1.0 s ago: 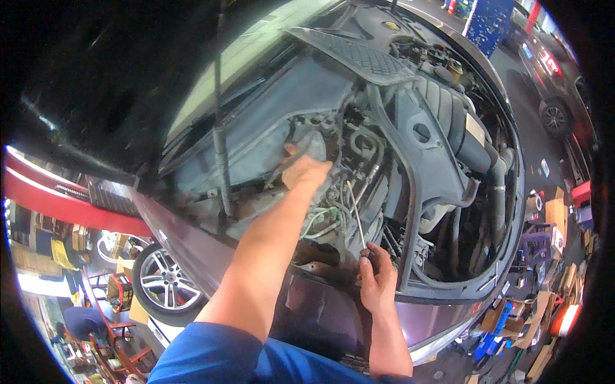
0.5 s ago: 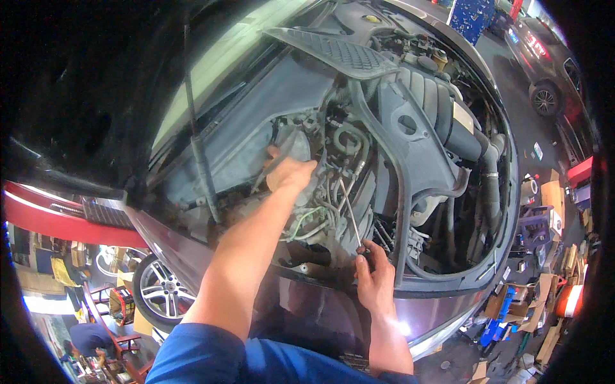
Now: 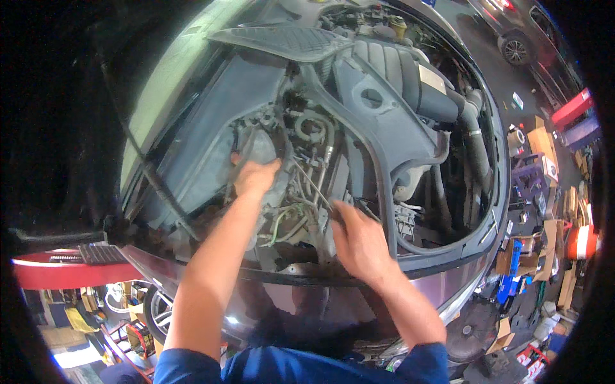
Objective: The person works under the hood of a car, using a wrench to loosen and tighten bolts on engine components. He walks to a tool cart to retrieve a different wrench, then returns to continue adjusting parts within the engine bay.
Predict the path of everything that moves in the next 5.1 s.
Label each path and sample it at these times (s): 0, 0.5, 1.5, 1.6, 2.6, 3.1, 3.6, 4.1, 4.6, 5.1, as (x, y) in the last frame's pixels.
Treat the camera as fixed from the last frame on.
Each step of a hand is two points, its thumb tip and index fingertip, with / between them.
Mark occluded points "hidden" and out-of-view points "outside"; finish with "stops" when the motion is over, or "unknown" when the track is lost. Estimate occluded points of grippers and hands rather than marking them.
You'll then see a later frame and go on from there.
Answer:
long screwdriver with dark handle: (322, 197) (288, 158) (281, 148) (281, 147) (306, 193) (304, 189) (303, 200) (324, 227) (315, 232) (324, 211)
left hand: (281, 163)/(234, 157) (280, 160)/(228, 159) (272, 165)/(230, 153) (274, 164)/(230, 153) (271, 161)/(237, 165) (258, 166)/(223, 157) (233, 165)/(235, 160) (255, 182)/(259, 181) (263, 171)/(268, 172) (279, 172)/(287, 166)
right hand: (338, 223)/(339, 203) (300, 185)/(298, 172) (282, 178)/(283, 176) (289, 175)/(289, 173) (316, 228)/(315, 203) (319, 223)/(313, 197) (324, 231)/(321, 206) (337, 257)/(336, 234) (324, 256)/(324, 231) (330, 235)/(333, 213)

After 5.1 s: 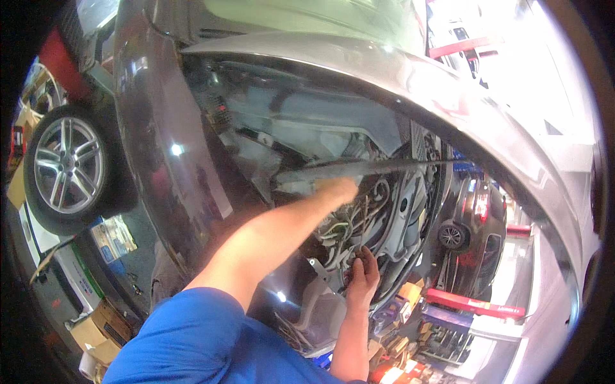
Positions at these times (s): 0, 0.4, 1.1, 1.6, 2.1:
long screwdriver with dark handle: (361, 244) (371, 209) (374, 183) (362, 204) (347, 228)
left hand: (351, 192)/(347, 189) (357, 197)/(346, 172) (363, 186)/(356, 187) (357, 208)/(355, 200) (338, 268)/(345, 261)
right hand: (358, 260)/(362, 248) (373, 224)/(377, 211) (370, 187)/(375, 184) (346, 159)/(357, 151) (341, 182)/(339, 161)

